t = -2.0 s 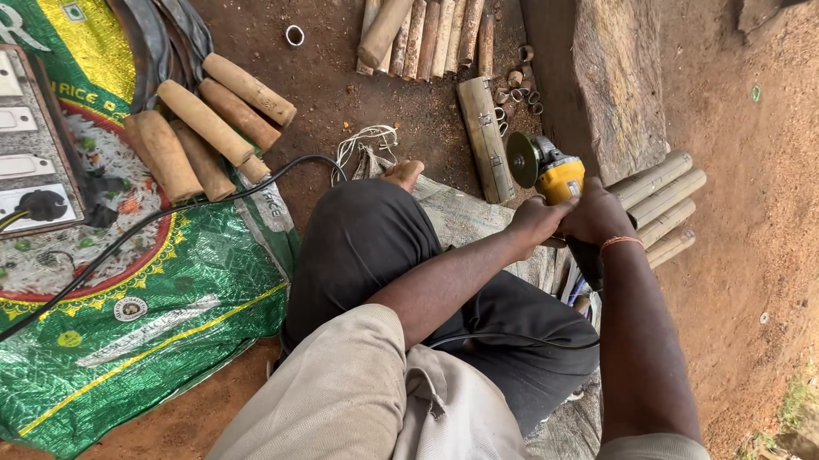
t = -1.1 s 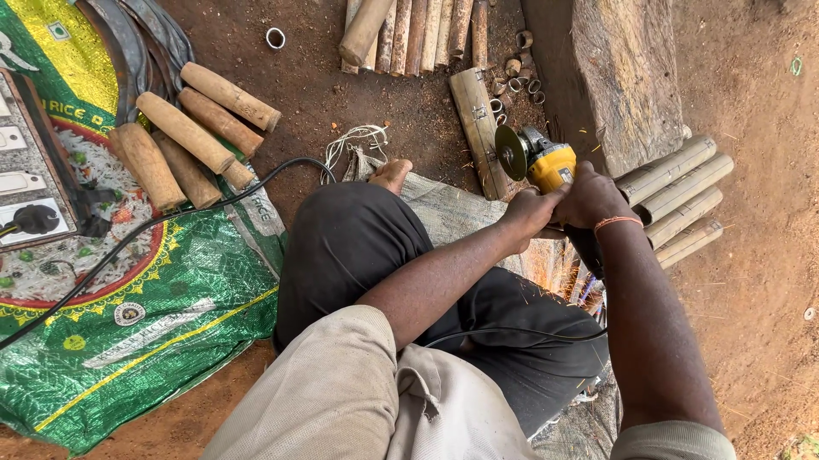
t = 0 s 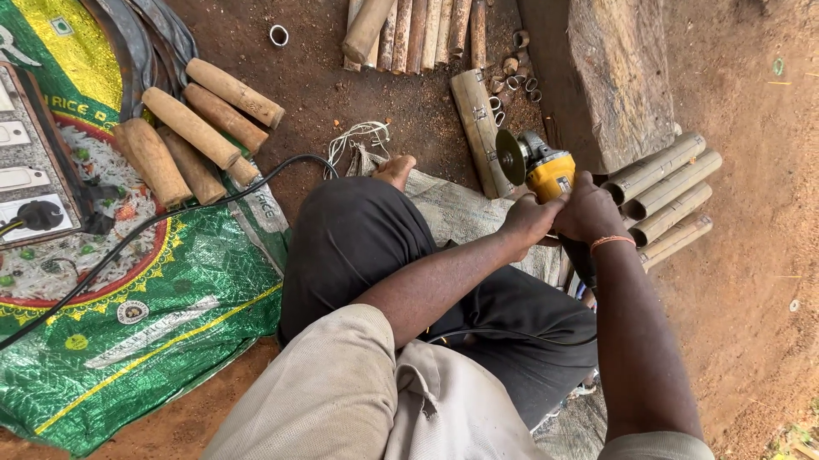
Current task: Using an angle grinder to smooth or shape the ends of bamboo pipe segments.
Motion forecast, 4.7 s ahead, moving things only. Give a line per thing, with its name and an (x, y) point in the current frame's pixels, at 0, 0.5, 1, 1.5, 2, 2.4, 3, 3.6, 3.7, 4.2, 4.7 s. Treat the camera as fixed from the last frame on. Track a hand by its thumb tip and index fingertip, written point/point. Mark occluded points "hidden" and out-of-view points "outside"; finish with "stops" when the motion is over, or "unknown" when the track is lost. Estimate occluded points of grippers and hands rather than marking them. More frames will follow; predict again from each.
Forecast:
yellow angle grinder: (554, 188) (551, 189) (547, 193) (547, 197) (574, 185) (558, 193) (555, 192) (556, 192) (554, 193) (556, 191) (652, 224)
left hand: (566, 196)/(553, 204) (557, 195)/(551, 205) (556, 199)/(552, 215) (555, 202)/(547, 215) (576, 201)/(573, 222) (567, 203)/(556, 211) (562, 202)/(557, 214) (563, 203)/(560, 215) (564, 204)/(559, 216) (564, 202)/(556, 213) (614, 229)/(603, 220)
right hand: (550, 219)/(580, 188) (548, 215)/(579, 187) (545, 220)/(574, 191) (545, 225)/(574, 196) (559, 213)/(599, 178) (555, 220)/(582, 196) (558, 222)/(579, 194) (553, 226)/(586, 191) (553, 225)/(585, 194) (555, 226)/(582, 196) (628, 240)/(630, 218)

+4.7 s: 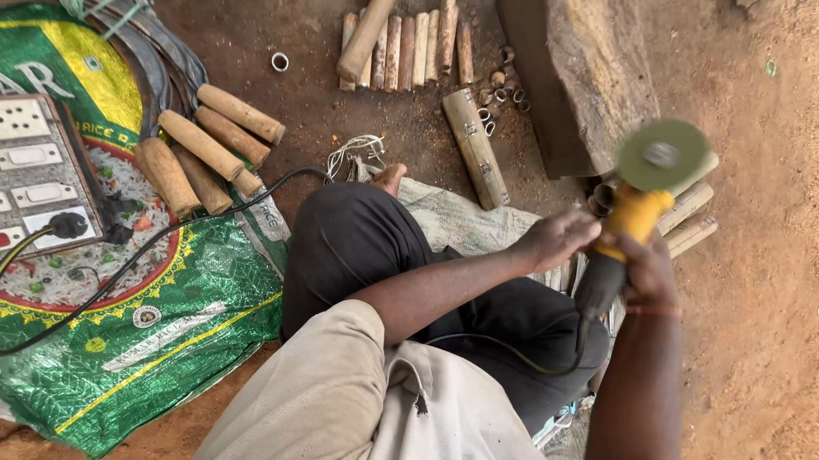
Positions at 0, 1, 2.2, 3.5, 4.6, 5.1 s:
yellow angle grinder: (632, 220) (652, 286) (619, 246) (546, 172) stops
thick pipe segment with weld marks: (475, 148) (475, 148) (489, 146) (479, 164) stops
left hand: (595, 227)/(589, 222) (468, 228)/(467, 223) (503, 184)/(479, 177) (556, 172)/(553, 185) stops
right hand: (610, 237)/(612, 217) (651, 303)/(628, 273) (617, 257)/(598, 232) (548, 193)/(568, 169) (551, 193)/(568, 172) (553, 200)/(573, 173)

